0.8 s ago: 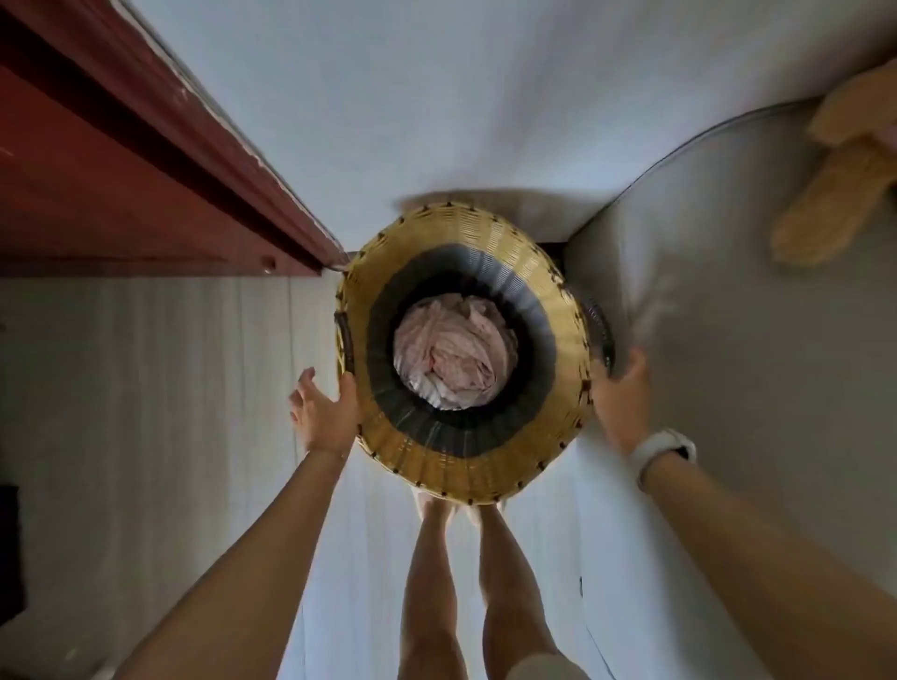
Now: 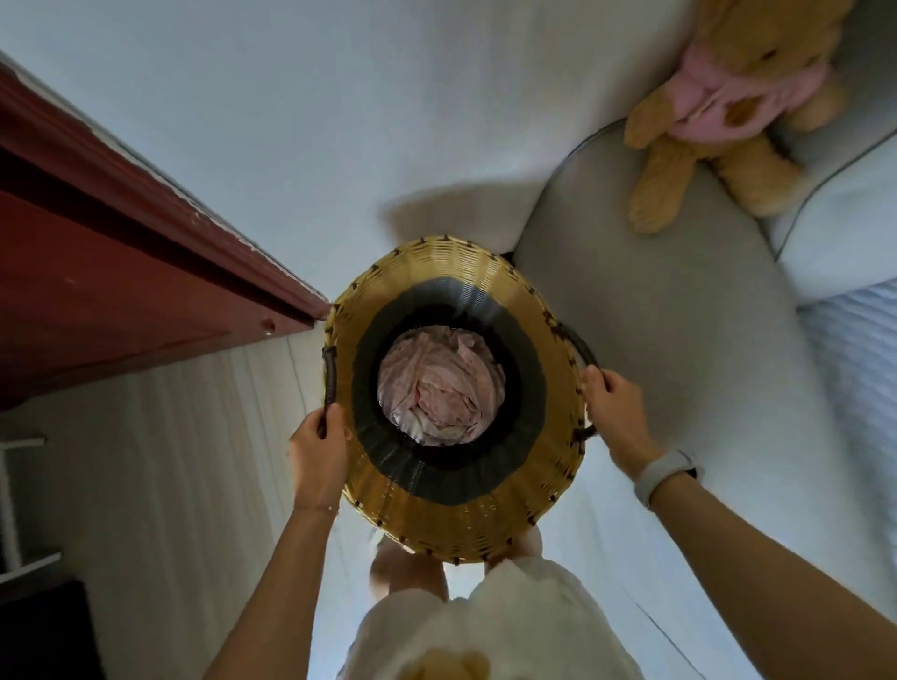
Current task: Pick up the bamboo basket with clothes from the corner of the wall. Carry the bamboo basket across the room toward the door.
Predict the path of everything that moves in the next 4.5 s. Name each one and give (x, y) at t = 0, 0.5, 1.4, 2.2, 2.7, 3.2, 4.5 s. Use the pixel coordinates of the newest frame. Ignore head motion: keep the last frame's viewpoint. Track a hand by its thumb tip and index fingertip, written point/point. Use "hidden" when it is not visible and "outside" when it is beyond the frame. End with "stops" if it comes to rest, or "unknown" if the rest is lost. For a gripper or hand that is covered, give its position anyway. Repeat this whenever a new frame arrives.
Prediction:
woven bamboo basket with pink clothes: (453, 398) (551, 617) outside outside outside outside outside
left hand: (335, 398)/(348, 407) (476, 526)/(476, 532) outside outside outside outside outside
right hand: (588, 366)/(575, 389) outside outside outside outside outside outside

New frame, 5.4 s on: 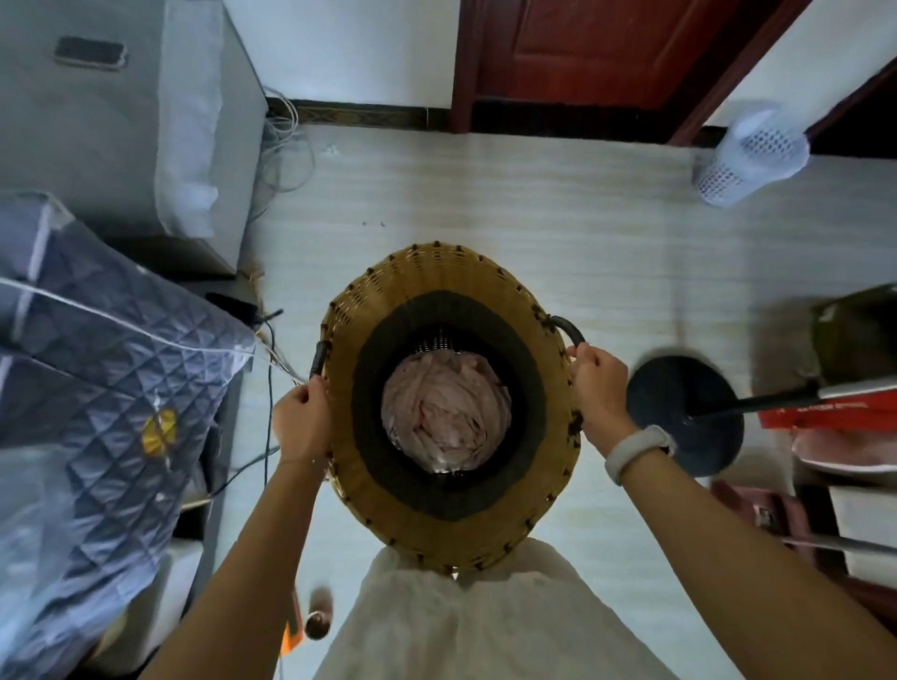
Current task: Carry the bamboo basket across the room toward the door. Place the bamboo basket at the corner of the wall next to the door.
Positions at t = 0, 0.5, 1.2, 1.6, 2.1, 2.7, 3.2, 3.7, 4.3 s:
woven bamboo basket with pink clothes: (450, 408) (392, 186) (335, 26) outside outside (330, 17) (322, 7) (332, 17) (329, 21)
left hand: (319, 379)/(339, 396) (277, 152)/(297, 168) outside/(250, 15) outside outside (269, 0)/(277, 20) outside/(264, 1) (271, 13)/(281, 18) (263, 10)/(271, 17)
right hand: (581, 350)/(563, 369) (509, 142)/(500, 169) outside/(424, 12) outside outside (400, 10)/(392, 21) (396, 9)/(389, 15) (409, 12)/(404, 18) (414, 19)/(407, 25)

